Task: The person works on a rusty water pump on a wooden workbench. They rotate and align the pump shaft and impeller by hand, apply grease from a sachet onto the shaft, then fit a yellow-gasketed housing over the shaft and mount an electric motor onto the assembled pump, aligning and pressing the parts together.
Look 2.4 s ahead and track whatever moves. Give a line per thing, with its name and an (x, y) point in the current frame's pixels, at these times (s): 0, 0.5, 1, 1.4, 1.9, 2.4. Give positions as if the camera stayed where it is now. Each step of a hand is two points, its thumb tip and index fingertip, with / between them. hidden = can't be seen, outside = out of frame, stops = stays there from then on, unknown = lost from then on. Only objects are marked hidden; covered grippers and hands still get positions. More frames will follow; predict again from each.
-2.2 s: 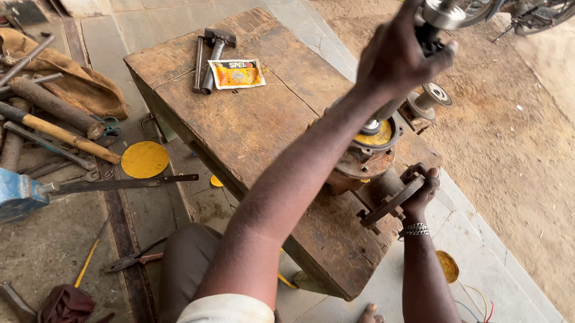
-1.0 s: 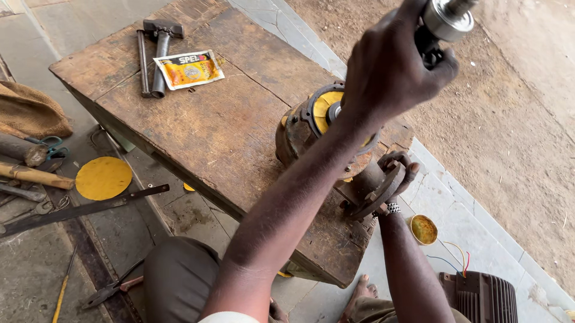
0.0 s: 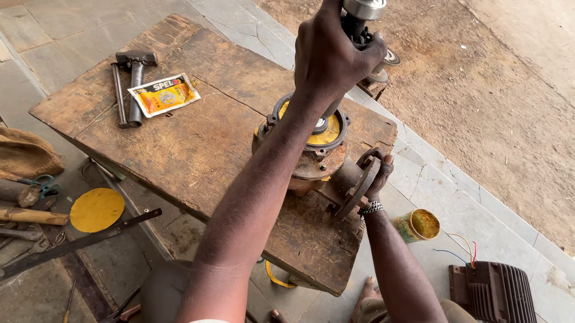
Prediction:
black rotor shaft with bearing: (356, 38) (337, 77) stops
left hand: (378, 37)/(358, 1) (296, 132)/(252, 88) (211, 183)/(196, 173) (221, 188)/(215, 182) (212, 181)/(206, 170) (237, 96)/(259, 96)
right hand: (396, 149)/(364, 151) (401, 145)/(374, 147) (417, 170)/(396, 177) (408, 173)/(391, 181) (409, 167)/(389, 167) (391, 148)/(367, 149)

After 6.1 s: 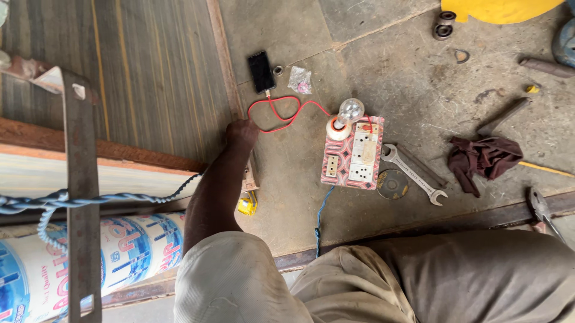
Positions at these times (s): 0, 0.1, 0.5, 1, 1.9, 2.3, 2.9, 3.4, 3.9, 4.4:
left hand: (251, 140)/(249, 138) (249, 140)/(248, 138) (394, 218)/(394, 210) (297, 128)/(300, 114) (252, 168)/(247, 159) (249, 157)/(249, 156) (259, 156)/(259, 157) (267, 140)/(266, 145) (275, 169)/(273, 165) (477, 234)/(490, 228)

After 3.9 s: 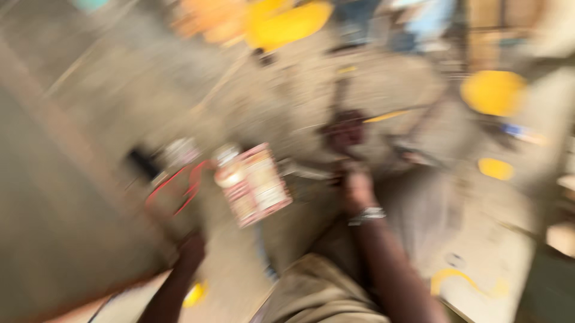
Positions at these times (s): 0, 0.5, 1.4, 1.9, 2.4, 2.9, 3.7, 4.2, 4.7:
left hand: (206, 238)/(201, 236) (364, 193)/(368, 182) outside outside outside outside outside outside outside
right hand: (344, 161)/(341, 163) (542, 297)/(538, 284) outside outside outside outside outside outside outside

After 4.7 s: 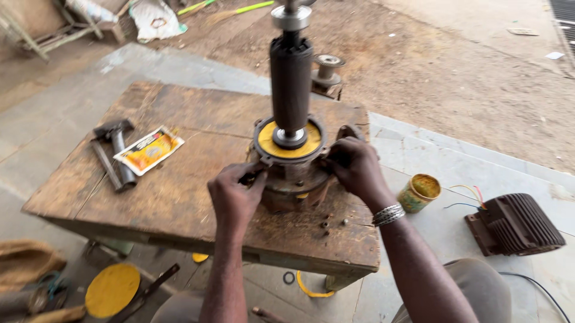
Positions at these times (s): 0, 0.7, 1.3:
right hand: (322, 163)/(333, 155) (338, 164)/(335, 159) (341, 163)/(334, 154)

